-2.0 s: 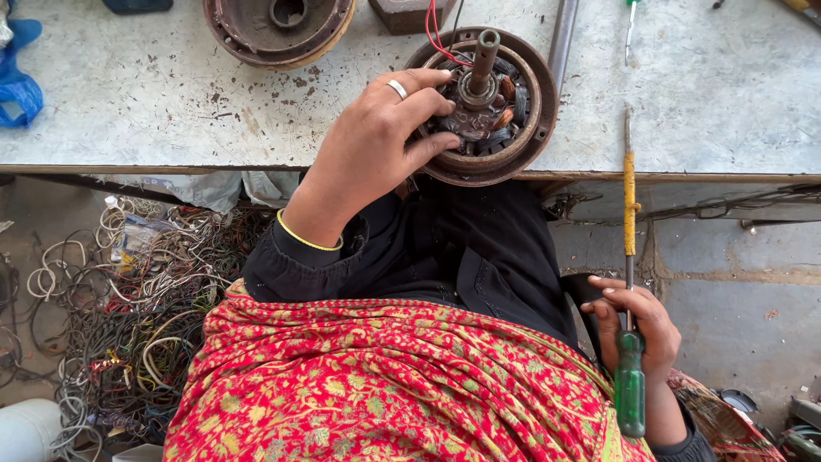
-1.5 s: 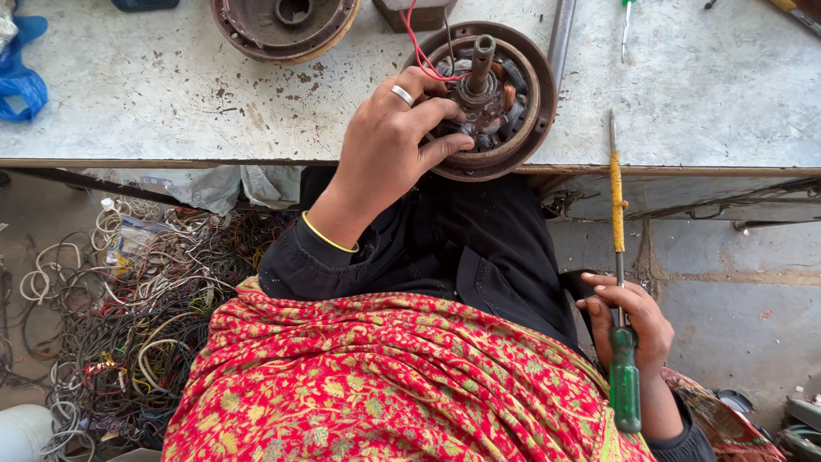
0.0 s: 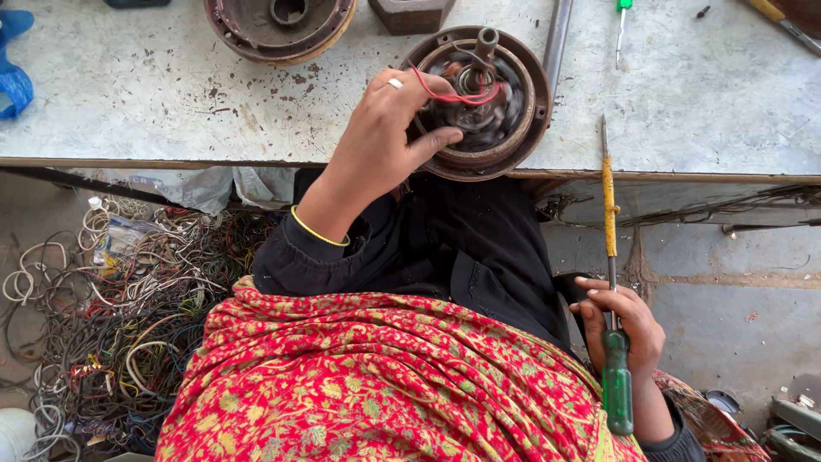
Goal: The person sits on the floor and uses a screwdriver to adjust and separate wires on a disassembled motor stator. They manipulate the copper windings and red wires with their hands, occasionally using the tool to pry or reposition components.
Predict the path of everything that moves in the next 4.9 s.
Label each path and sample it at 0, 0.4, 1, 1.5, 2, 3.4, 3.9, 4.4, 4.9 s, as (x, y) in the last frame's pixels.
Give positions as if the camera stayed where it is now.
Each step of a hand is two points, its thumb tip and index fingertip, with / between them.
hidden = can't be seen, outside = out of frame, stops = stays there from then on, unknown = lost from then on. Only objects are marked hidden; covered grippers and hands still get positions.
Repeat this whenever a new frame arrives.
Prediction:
left hand: (456, 137)/(444, 98) (451, 140)/(447, 113) (442, 133)/(435, 82) (427, 122)/(437, 84) (439, 129)/(456, 110) (459, 134)/(460, 126) (463, 144)/(457, 94) (451, 129)/(465, 106) (461, 133)/(457, 110)

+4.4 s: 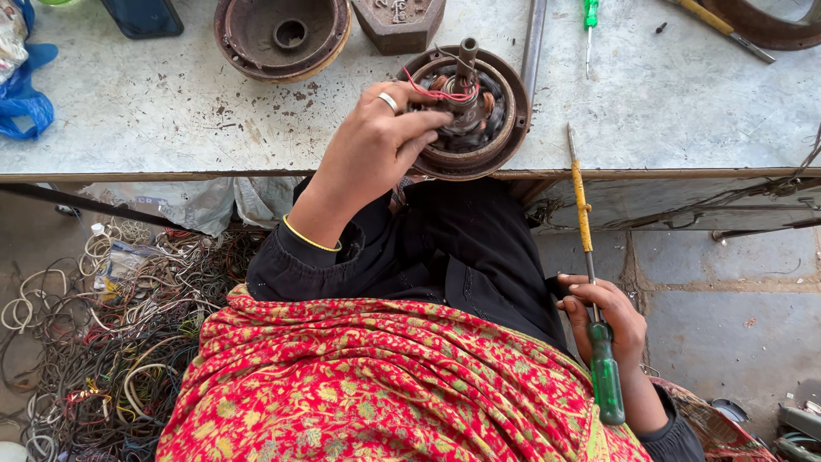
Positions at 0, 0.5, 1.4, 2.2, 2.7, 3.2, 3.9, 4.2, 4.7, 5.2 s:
motor stator with shaft and red wires in round brown housing: (459, 110) (460, 109) (456, 107) (452, 104) (456, 104) (459, 104) (459, 102) (459, 101) (461, 98) (460, 90)
long screwdriver with green handle and yellow-sleeved shaft: (589, 267) (589, 266) (586, 267) (583, 264) (585, 265) (561, 263) (575, 241) (570, 251) (581, 239) (599, 212)
left hand: (431, 139)/(443, 117) (441, 143)/(436, 121) (446, 141)/(433, 115) (470, 152)/(445, 128) (466, 141)/(458, 124) (452, 137)/(432, 75) (465, 117)/(477, 56) (470, 112)/(466, 58) (476, 104)/(461, 51) (480, 115)/(467, 44)
right hand: (567, 295)/(575, 286) (566, 294)/(576, 285) (562, 295)/(571, 285) (561, 292)/(569, 284) (562, 293)/(570, 284) (564, 315)/(554, 272) (575, 317)/(588, 252) (582, 326)/(587, 265) (601, 313)/(600, 253) (640, 302)/(621, 224)

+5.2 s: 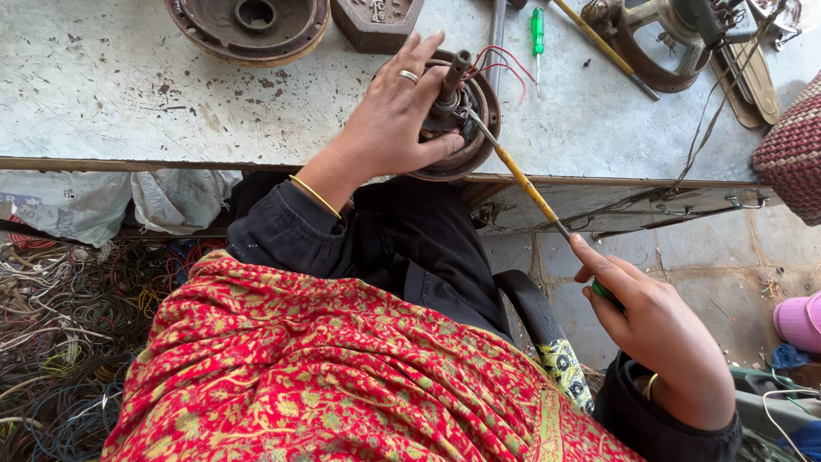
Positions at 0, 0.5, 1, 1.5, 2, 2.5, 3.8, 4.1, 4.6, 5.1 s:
long screwdriver with green handle and yellow-sleeved shaft: (558, 225) (565, 200) (556, 234) (540, 250) (544, 254) (527, 254) (509, 257) (553, 230) (563, 118) (566, 109)
left hand: (456, 140)/(450, 77) (458, 135)/(445, 89) (457, 158)/(445, 64) (451, 171)/(451, 77) (457, 163)/(448, 76) (462, 155)/(449, 81) (462, 127)/(437, 86) (450, 116)/(452, 75) (459, 101)/(456, 69) (453, 111)/(446, 72)
right hand: (593, 296)/(579, 233) (602, 268)/(581, 210) (595, 296)/(572, 238) (586, 323)/(563, 258) (573, 329)/(564, 258) (544, 323)/(541, 262) (515, 318)/(520, 266) (548, 285)/(563, 239) (569, 148)/(570, 127) (467, 123)/(465, 87)

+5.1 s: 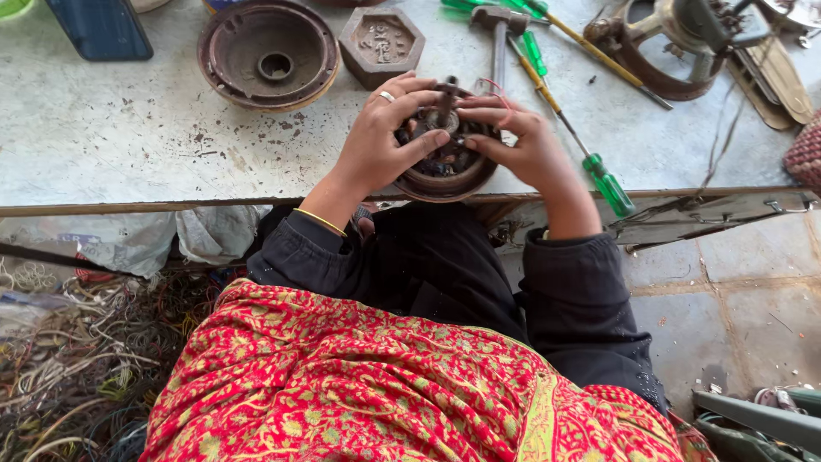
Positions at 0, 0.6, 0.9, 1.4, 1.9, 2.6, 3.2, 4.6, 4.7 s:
left hand: (449, 137)/(440, 98) (451, 158)/(441, 105) (450, 148)/(441, 105) (441, 130)/(444, 105) (435, 124)/(443, 106) (443, 129)/(438, 95) (431, 135)/(444, 107) (428, 130)/(445, 103) (438, 133)/(444, 106)
right hand: (465, 146)/(459, 111) (461, 147)/(474, 136) (466, 144)/(468, 129) (445, 184)/(455, 159) (456, 183)/(459, 165) (469, 183)/(478, 150) (473, 181)/(481, 149) (452, 147)/(484, 104) (456, 145)/(483, 107)

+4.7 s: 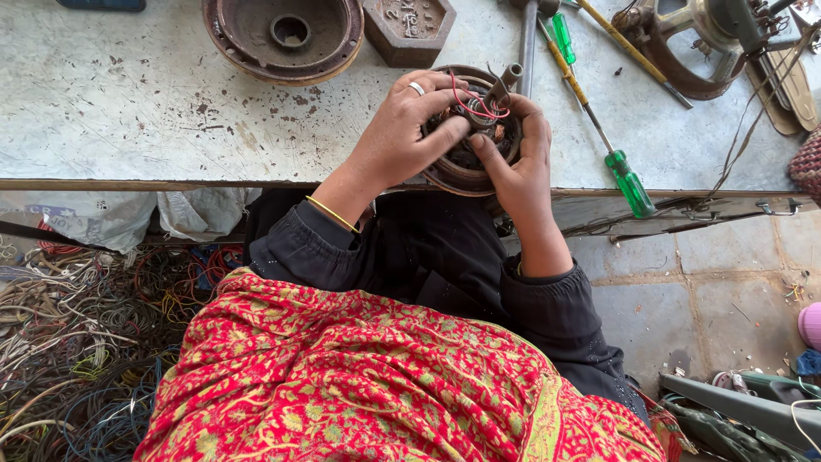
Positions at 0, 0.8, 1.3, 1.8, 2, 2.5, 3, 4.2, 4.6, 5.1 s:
left hand: (459, 124)/(468, 95) (450, 107)/(466, 89) (451, 127)/(467, 87) (464, 125)/(466, 96) (454, 106)/(462, 95) (457, 105)/(454, 82) (446, 97)/(452, 86) (443, 108)/(454, 88) (438, 101)/(449, 89) (447, 111)/(454, 99)
right hand: (475, 138)/(507, 100) (505, 131)/(507, 108) (521, 138)/(529, 108) (485, 144)/(504, 107) (505, 136)/(511, 110) (513, 145)/(511, 125) (513, 148)/(504, 133) (518, 149)/(506, 127) (477, 162)/(498, 120) (474, 160)/(494, 119)

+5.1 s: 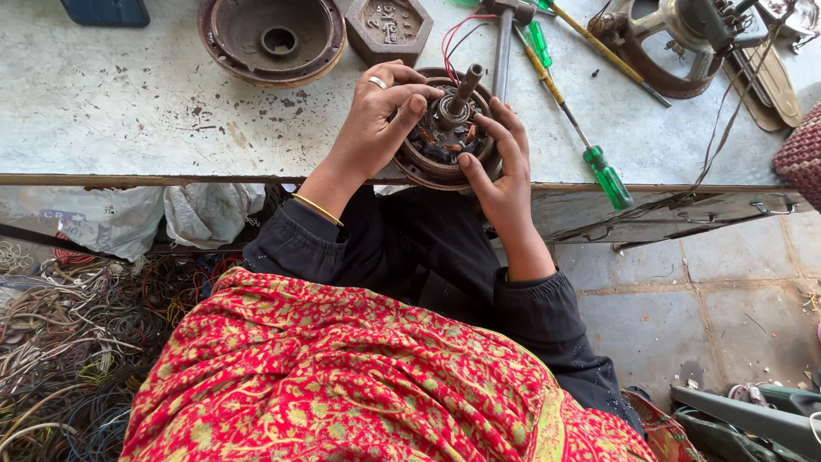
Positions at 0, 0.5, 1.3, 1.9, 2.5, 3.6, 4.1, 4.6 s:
left hand: (427, 106)/(437, 99) (409, 92)/(417, 95) (423, 120)/(433, 111) (425, 123)/(432, 118) (448, 153)/(458, 137) (437, 139)/(430, 132) (448, 148)/(418, 127) (424, 147)/(411, 137)
right hand: (459, 155)/(478, 117) (472, 154)/(485, 119) (469, 156)/(470, 152) (472, 154)/(468, 144) (470, 157)/(469, 134) (466, 161)/(458, 144) (464, 161)/(456, 147) (462, 165)/(454, 151)

